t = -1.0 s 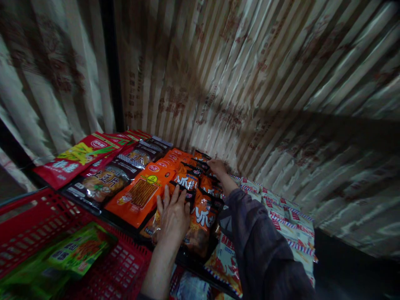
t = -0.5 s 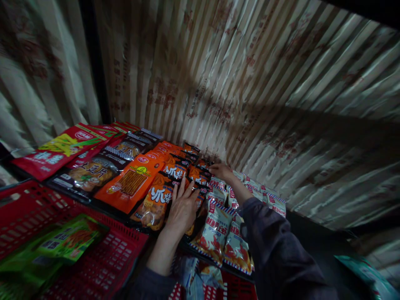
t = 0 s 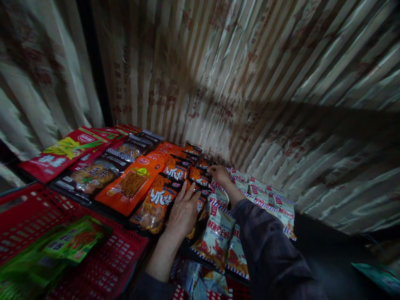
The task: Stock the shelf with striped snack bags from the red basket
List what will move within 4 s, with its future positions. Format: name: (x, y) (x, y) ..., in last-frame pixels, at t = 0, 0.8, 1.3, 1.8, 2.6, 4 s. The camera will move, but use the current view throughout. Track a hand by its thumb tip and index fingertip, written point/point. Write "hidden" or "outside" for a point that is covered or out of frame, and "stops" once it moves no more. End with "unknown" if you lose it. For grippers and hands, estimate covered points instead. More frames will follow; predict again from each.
left hand: (192, 204)/(200, 193) (194, 205)/(201, 193) (196, 202)/(201, 192) (196, 202)/(201, 193) (212, 218)/(217, 205) (214, 237)/(214, 218)
right hand: (209, 171)/(207, 172) (208, 170)/(206, 171) (215, 162)/(213, 166) (208, 159)/(208, 168) (246, 217)/(236, 208) (237, 198)/(232, 192)

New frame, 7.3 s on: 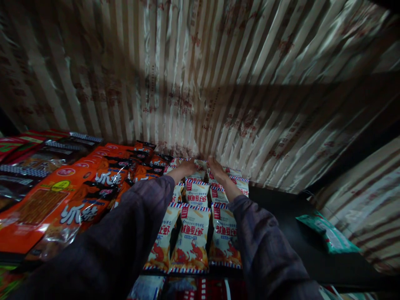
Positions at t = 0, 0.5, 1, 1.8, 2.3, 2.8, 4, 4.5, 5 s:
white striped snack bag: (191, 239) (191, 239) (191, 239) (191, 239) (197, 238) (195, 233) (197, 234) (193, 228) (194, 226)

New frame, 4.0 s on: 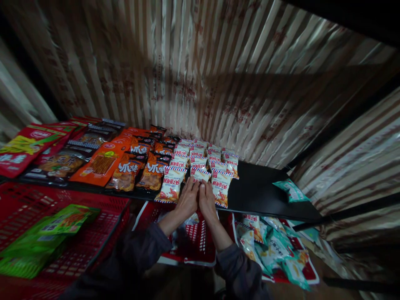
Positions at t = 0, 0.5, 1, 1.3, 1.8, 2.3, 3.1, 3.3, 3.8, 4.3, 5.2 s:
white striped snack bag: (170, 185) (170, 185) (170, 185) (170, 185) (170, 185) (170, 185) (176, 179) (176, 178) (175, 178) (172, 179) (172, 179)
left hand: (194, 194)/(199, 182) (193, 188)/(195, 176) (197, 192)/(197, 176) (195, 191)/(198, 176) (196, 189)/(198, 176) (187, 185)/(191, 176) (173, 185)/(176, 178) (174, 184)/(175, 176) (174, 184)/(175, 176) (188, 188)/(192, 176) (219, 191)/(217, 176)
right hand: (203, 184)/(201, 180) (202, 180)/(203, 175) (201, 174)/(206, 168) (201, 173)/(204, 168) (201, 175)/(205, 171) (196, 181)/(196, 172) (182, 181)/(180, 177) (182, 180)/(180, 176) (183, 180)/(179, 177) (217, 185)/(215, 175) (228, 182)/(226, 178)

